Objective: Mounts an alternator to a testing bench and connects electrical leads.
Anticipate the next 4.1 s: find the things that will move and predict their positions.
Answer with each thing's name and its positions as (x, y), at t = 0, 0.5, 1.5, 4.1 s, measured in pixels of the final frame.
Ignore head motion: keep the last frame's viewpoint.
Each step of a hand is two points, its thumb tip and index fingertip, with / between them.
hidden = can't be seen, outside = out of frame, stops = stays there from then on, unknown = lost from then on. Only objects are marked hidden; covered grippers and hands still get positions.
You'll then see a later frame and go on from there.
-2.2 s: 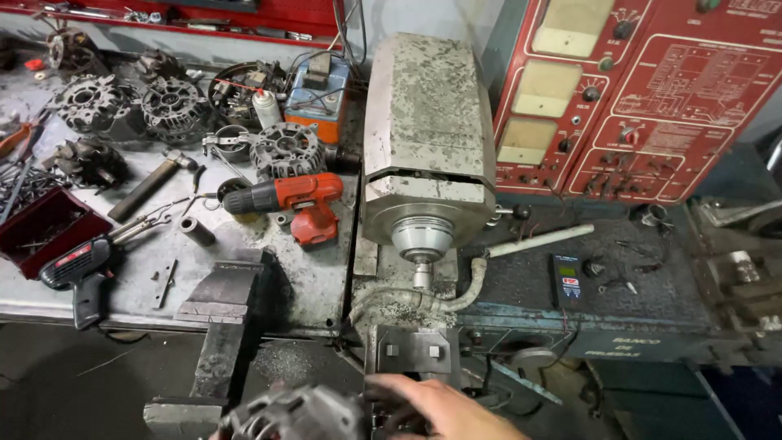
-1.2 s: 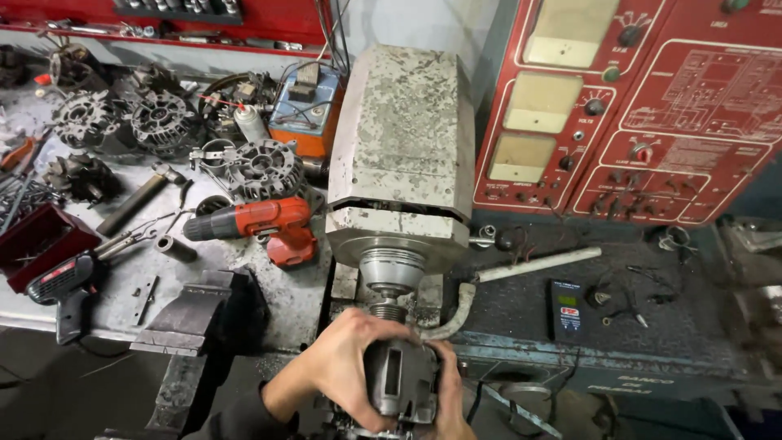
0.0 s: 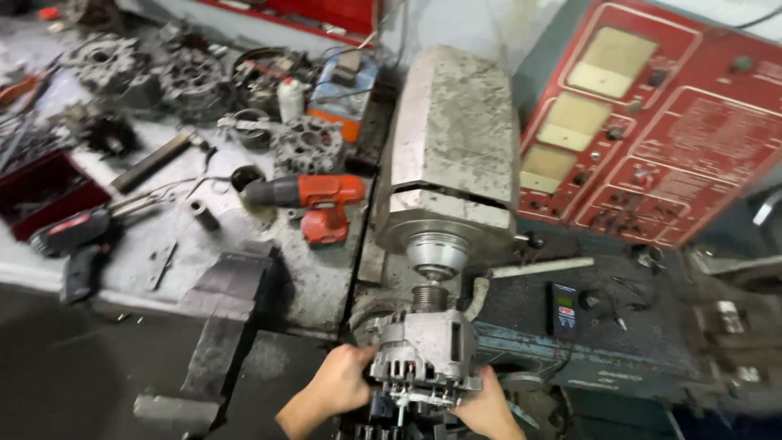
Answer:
left hand: (378, 384)/(374, 362) (372, 383)/(374, 360) (422, 277)/(413, 284) unknown
right hand: (439, 396)/(450, 367) (437, 386)/(439, 367) (460, 398)/(471, 357) unknown

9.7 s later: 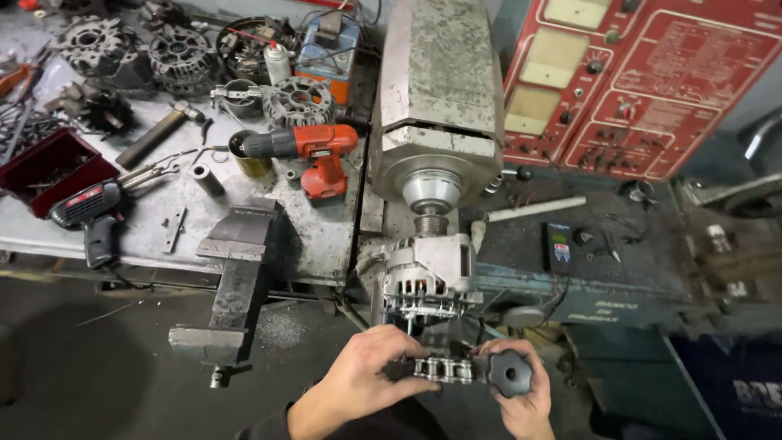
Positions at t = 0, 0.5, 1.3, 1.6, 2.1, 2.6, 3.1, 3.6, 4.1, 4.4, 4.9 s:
silver alternator: (428, 274) (428, 274) (428, 274) (428, 274) (428, 274) (428, 274) (433, 270) (443, 262) (440, 260) stops
clamping chain with black knob: (452, 369) (421, 374) (434, 296) (447, 276) (443, 270) (438, 273) (441, 281) (439, 290) (441, 286) (448, 279) (450, 276)
left hand: (430, 387)/(420, 354) (380, 393)/(369, 358) (397, 300)/(389, 270) (411, 288)/(402, 259) (395, 271)/(391, 256) (389, 259)/(383, 258) (430, 305)/(413, 245) (443, 294)/(439, 227) (437, 297)/(439, 225) (434, 294)/(433, 224) (434, 294)/(432, 223)
right hand: (487, 382)/(497, 351) (486, 392)/(475, 352) (462, 324)/(507, 283) (464, 300)/(481, 258) (475, 288)/(479, 255) (469, 297)/(476, 269) (457, 321)/(474, 255) (455, 308)/(467, 237) (450, 302)/(467, 236) (446, 296)/(470, 241) (444, 296)/(469, 240)

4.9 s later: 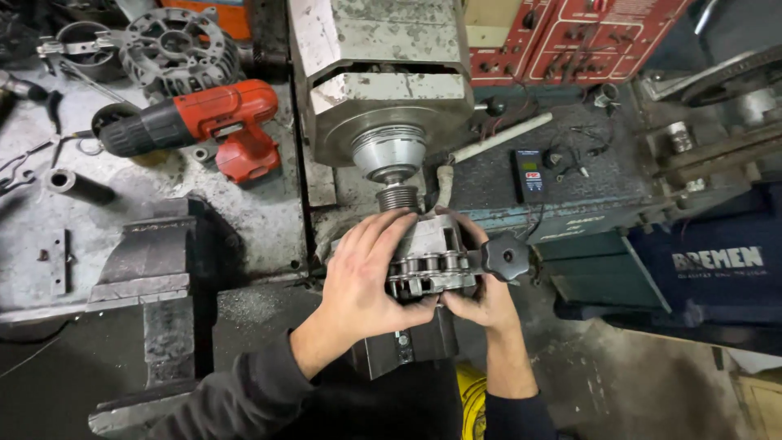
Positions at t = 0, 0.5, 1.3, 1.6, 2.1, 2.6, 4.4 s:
clamping chain with black knob: (440, 264) (441, 266) (441, 265) (439, 266) (438, 267) (425, 271) (419, 260)
left hand: (428, 300)/(411, 215) (428, 301)/(410, 217) (432, 301)/(411, 218) (431, 299)/(411, 215) (430, 300)/(414, 217) (410, 323)/(371, 245) unknown
right hand: (439, 297)/(454, 216) (441, 308)/(454, 216) (486, 288)/(451, 215) (482, 287)/(451, 215) (481, 291)/(454, 219) (489, 301)/(469, 232) (464, 285)/(443, 206)

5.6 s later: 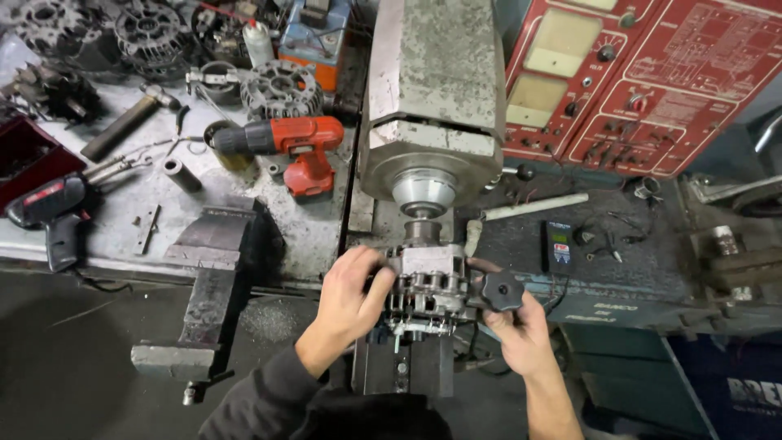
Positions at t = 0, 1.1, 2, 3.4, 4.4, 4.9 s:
silver alternator: (428, 281) (411, 296) (424, 288) (423, 283) (408, 300) (425, 280)
clamping chain with black knob: (442, 285) (420, 305) (435, 283) (434, 278) (414, 329) (436, 286)
left hand: (390, 272)/(385, 268) (363, 278)/(362, 257) (391, 263)/(379, 272) (382, 268)/(379, 259) (352, 279)/(362, 253) (381, 264)/(382, 252)
right hand: (487, 310)/(482, 285) (470, 297)/(465, 277) (474, 288)/(498, 273) (502, 272)/(532, 259) (466, 298)/(463, 272) (517, 288)/(492, 247)

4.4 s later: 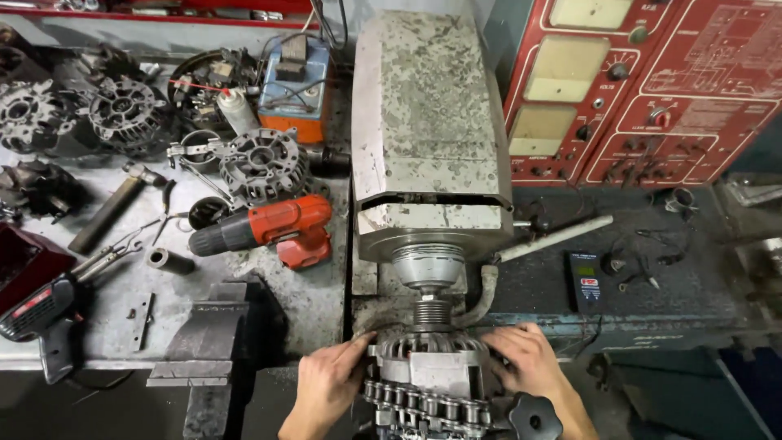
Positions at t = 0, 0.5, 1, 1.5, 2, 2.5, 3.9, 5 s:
silver alternator: (428, 379) (443, 389) (439, 390) (440, 396) (446, 401) (446, 403) (446, 382) (452, 374)
clamping chain with black knob: (437, 407) (457, 395) (457, 391) (453, 397) (457, 391) (457, 395) (460, 385) (460, 398)
left hand: (363, 362)/(371, 333) (390, 373)/(391, 358) (402, 372)/(398, 372) (403, 375)/(398, 376) (404, 377)/(399, 377) (403, 378)/(399, 379) (442, 426)/(410, 372) (468, 428)/(420, 361)
right hand: (492, 364)/(486, 337) (554, 418)/(518, 364) outside/(529, 380) outside/(526, 398) (506, 417)/(549, 392) (499, 402)/(560, 399) (520, 432)/(549, 381) outside/(538, 393)

